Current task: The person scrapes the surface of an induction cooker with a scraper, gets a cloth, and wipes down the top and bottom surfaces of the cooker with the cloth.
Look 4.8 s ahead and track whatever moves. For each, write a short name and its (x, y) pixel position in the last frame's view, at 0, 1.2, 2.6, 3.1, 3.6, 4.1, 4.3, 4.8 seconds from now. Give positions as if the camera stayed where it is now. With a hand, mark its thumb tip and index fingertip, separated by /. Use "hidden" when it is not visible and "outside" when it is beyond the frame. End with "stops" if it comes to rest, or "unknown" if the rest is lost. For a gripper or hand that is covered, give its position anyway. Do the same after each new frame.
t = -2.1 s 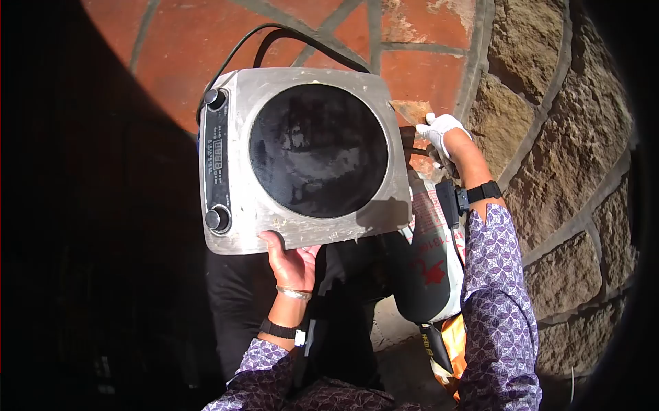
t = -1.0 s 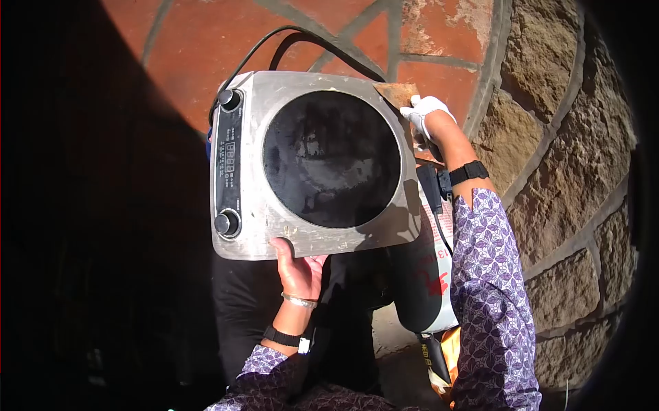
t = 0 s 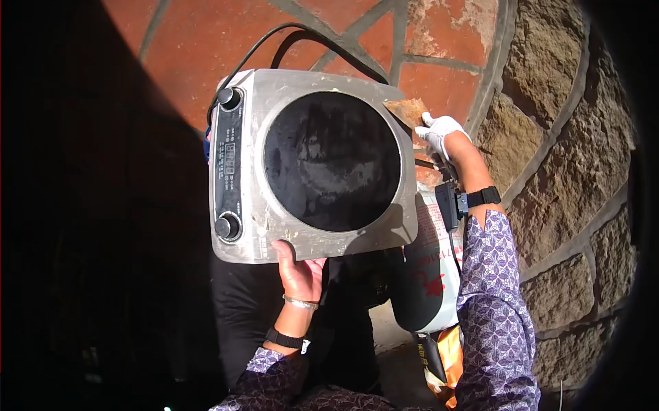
rusty metal scraper: (410, 114) (413, 85) (415, 74) stops
left hand: (272, 240)/(295, 221) (271, 241)/(299, 222) (270, 232)/(300, 218) (271, 233)/(302, 219) (271, 235)/(300, 221) (273, 235)/(300, 220) (274, 234)/(300, 217) (274, 234)/(307, 216)
right hand: (415, 127)/(424, 126) (415, 103)/(423, 84) (396, 93)/(393, 94) (394, 92)/(390, 93) (391, 90)/(391, 92) (391, 85)/(393, 87) (390, 82)/(391, 83) (406, 74)/(401, 60)

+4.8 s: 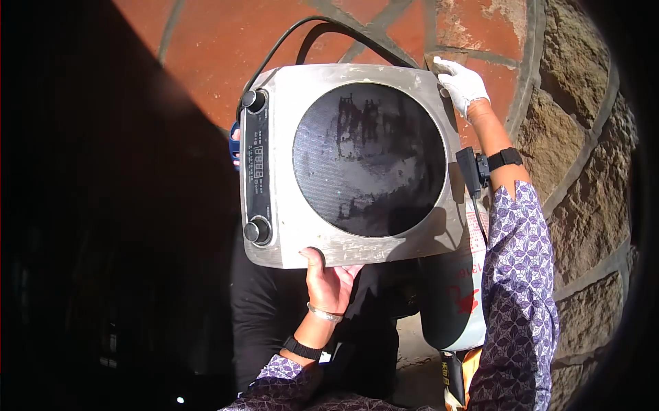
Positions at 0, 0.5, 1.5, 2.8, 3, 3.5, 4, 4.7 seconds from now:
silver induction cooker: (352, 164) (352, 163) (346, 172) (365, 175) (363, 171) (354, 162) (349, 130) (349, 135)
left hand: (300, 248)/(338, 228) (298, 245)/(336, 226) (301, 241)/(340, 225) (333, 244)/(335, 238) (323, 242)/(326, 234) (236, 210)/(251, 206) (241, 168)/(257, 172) (243, 171)/(251, 174)
right hand: (440, 72)/(433, 56) (427, 82)/(418, 78) (464, 128)/(467, 118) (445, 231)/(437, 216) (442, 221)/(435, 207) (433, 197)/(419, 193) (421, 160)/(409, 167) (430, 85)/(430, 100)

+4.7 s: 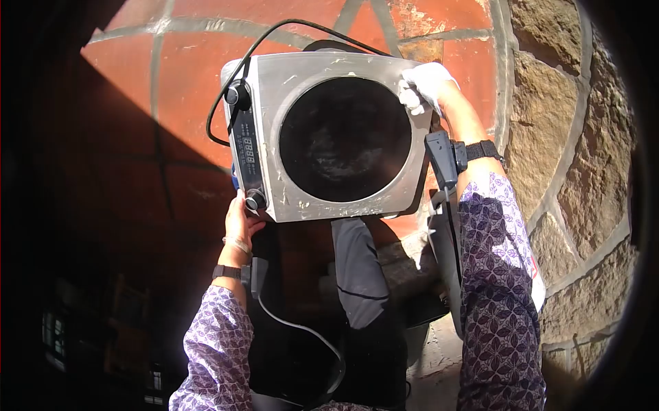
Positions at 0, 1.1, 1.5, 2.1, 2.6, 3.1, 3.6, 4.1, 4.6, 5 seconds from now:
right hand: (400, 72)/(404, 87) (416, 67)/(409, 79) (398, 74)/(401, 92) (410, 79)/(414, 92) (386, 66)/(391, 76) (393, 61)/(409, 79) outside/(323, 19) (390, 69)/(402, 84) (375, 53)/(372, 61) (376, 49)/(373, 56)

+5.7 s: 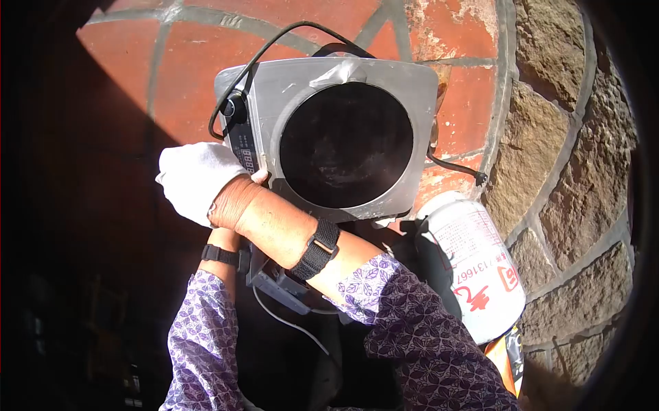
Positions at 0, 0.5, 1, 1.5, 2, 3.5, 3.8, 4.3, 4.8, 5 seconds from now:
strip of clear plastic tape: (340, 73) (359, 75) (354, 76) (302, 91) (198, 163) (162, 109) stops
left hand: (270, 175)/(248, 153) (378, 96)/(347, 75) (369, 65)/(364, 68) (332, 59)/(325, 75) (186, 149)/(182, 168) (265, 161)/(263, 155) (263, 157)/(268, 150) (260, 155)/(263, 148) (257, 153)/(262, 151) (254, 169)/(256, 164)
right hand: (183, 182)/(191, 177) (288, 292)/(285, 288) (285, 286)/(284, 285) (392, 142)/(418, 120) (391, 141)/(418, 118) (282, 297)/(282, 281) (282, 296)/(282, 283) (282, 297)/(284, 286) (283, 297)/(281, 284) (287, 297)/(285, 287)

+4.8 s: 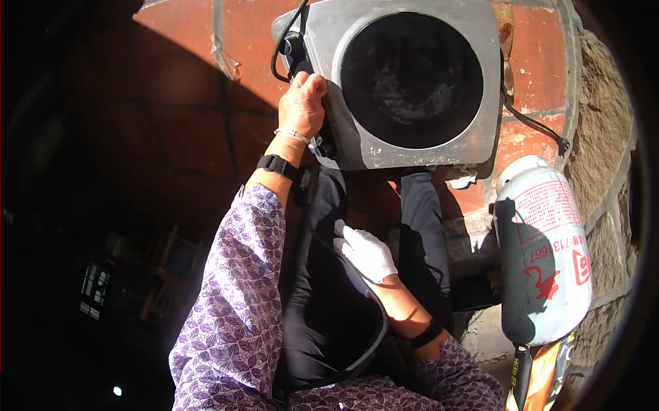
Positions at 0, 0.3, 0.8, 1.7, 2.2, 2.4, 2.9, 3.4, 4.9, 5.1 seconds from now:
left hand: (318, 87)/(322, 85) (315, 103)/(316, 97) (324, 88)/(323, 85) (317, 88)/(322, 88) (324, 90)/(326, 83) (323, 89)/(324, 85) (322, 132)/(319, 129) (301, 165)/(296, 163) (360, 155)/(350, 157) (363, 146)/(352, 147)
right hand: (337, 239)/(339, 226) (340, 237)/(341, 228) (341, 237)/(344, 227) (342, 236)/(344, 228) (340, 237)/(341, 222) (340, 234)/(344, 223) (342, 233)/(344, 222) (344, 232)/(345, 224) (370, 220)/(372, 209) (368, 219)/(370, 211)

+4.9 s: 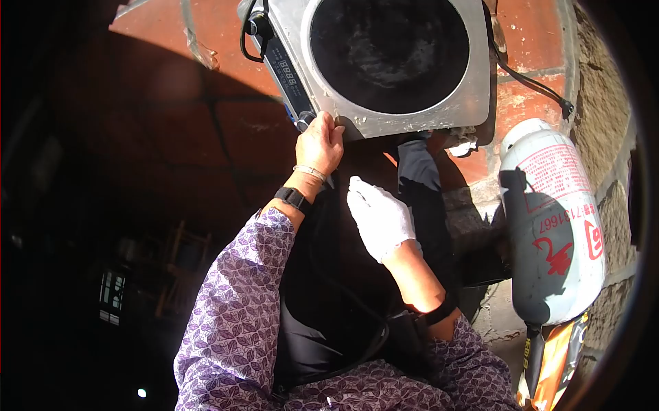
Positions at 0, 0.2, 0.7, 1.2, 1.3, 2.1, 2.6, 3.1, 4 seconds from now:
crumpled white cloth: (462, 143) (462, 143) (462, 143) (462, 143) (462, 143) (477, 161) (436, 161) outside (276, 11)
left hand: (344, 126)/(333, 129) (346, 117)/(335, 119) (352, 125)/(347, 125) (339, 137)/(341, 130) (335, 140)/(336, 133) (430, 160)/(445, 132) (443, 189)/(448, 182) (399, 171)/(391, 146) (421, 224)/(422, 208)
right hand: (355, 193)/(358, 181) (353, 192)/(357, 183) (359, 191)/(361, 179) (403, 175)/(402, 163) (429, 168)/(429, 157) (481, 174)/(477, 174) (455, 155)/(448, 147) (463, 17)/(475, 18) (286, 13)/(292, 11)

